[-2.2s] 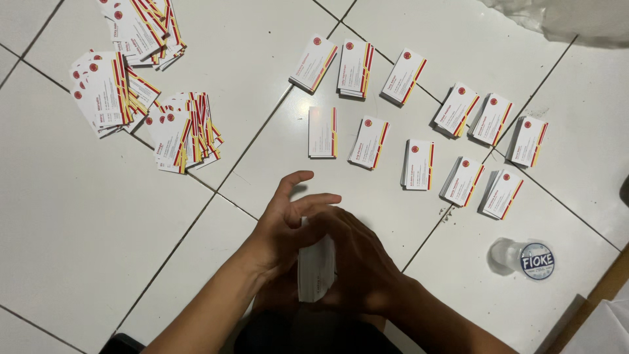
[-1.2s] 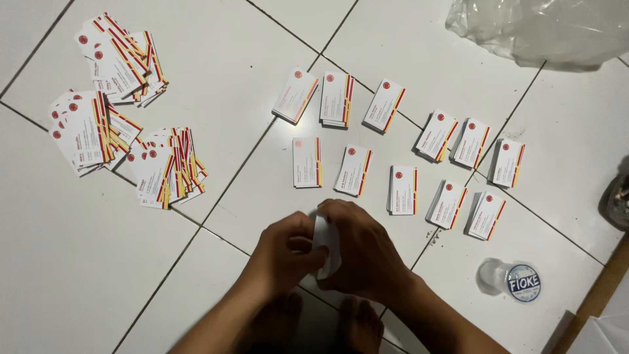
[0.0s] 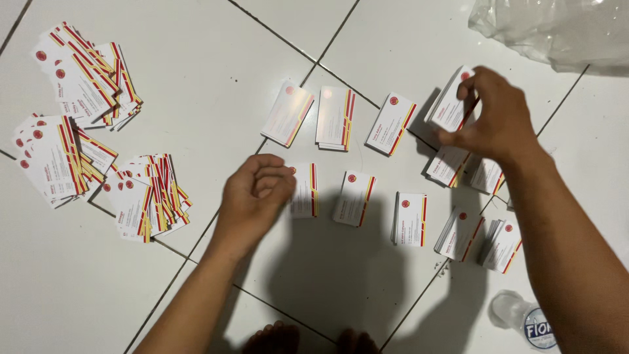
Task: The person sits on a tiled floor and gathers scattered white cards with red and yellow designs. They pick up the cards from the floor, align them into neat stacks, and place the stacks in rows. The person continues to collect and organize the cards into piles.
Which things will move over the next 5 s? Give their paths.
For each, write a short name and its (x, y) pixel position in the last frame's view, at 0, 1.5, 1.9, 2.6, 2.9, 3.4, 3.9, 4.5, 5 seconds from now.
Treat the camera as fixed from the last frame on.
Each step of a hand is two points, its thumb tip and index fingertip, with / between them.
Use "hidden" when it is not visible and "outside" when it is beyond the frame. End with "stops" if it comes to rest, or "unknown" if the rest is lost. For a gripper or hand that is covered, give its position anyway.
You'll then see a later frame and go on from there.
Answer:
stack of white business cards: (453, 100) (239, 83) stops
bunch of white business cards: (146, 197) (151, 191) (149, 204) (262, 252) (289, 284) (307, 293) (286, 293) outside outside
left hand: (291, 185)/(284, 172) (160, 220)/(135, 216) (164, 237)/(146, 223) (169, 223)/(108, 207) (185, 241)/(141, 200) (178, 244)/(166, 216) (264, 302)/(266, 280) (224, 349)/(259, 345) outside
right hand: (444, 144)/(465, 108) (140, 219)/(176, 192) (146, 232)/(169, 215) (270, 277)/(262, 257) (292, 310)/(282, 292) (313, 322)/(309, 304) (294, 294)/(285, 280) outside/(279, 284) outside

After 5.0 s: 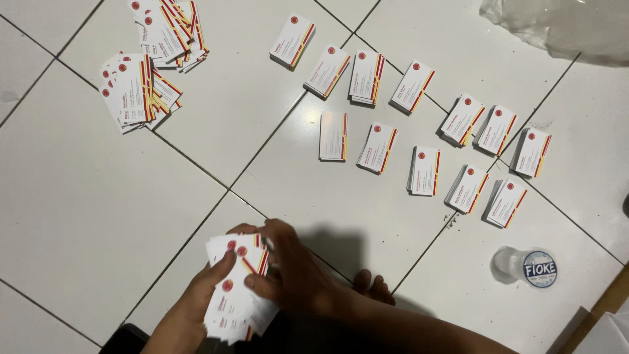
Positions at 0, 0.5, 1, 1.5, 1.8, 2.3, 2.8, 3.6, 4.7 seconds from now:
bunch of white business cards: (239, 285) (290, 232) (237, 299) (288, 270) (319, 177) (322, 168) (329, 174) (301, 198) (301, 191)
left hand: (234, 259)/(251, 239) (298, 249)/(294, 172) (232, 271)/(247, 267) (299, 259)/(294, 244) (323, 156)/(343, 133) (328, 141)/(343, 121) (335, 150)/(349, 131) (298, 188)/(315, 192) (294, 167)/(316, 145)
right hand: (255, 284)/(246, 241) (311, 210)/(317, 181) (285, 242)/(291, 222) (316, 209)/(312, 201) (309, 228)/(330, 188) (306, 224)/(333, 175) (322, 216)/(339, 177) (309, 236)/(314, 209) (298, 232)/(305, 201)

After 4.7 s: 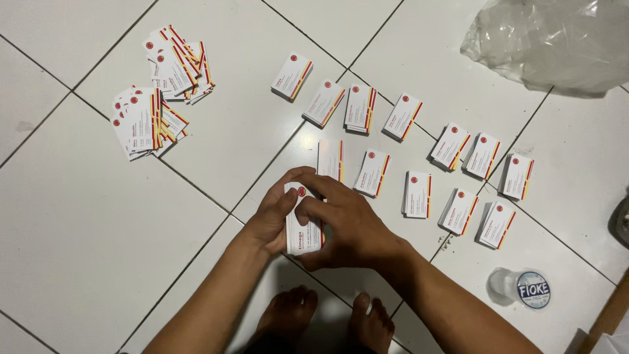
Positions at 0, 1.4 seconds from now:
left hand: (298, 196)/(317, 175) (292, 205)/(319, 203)

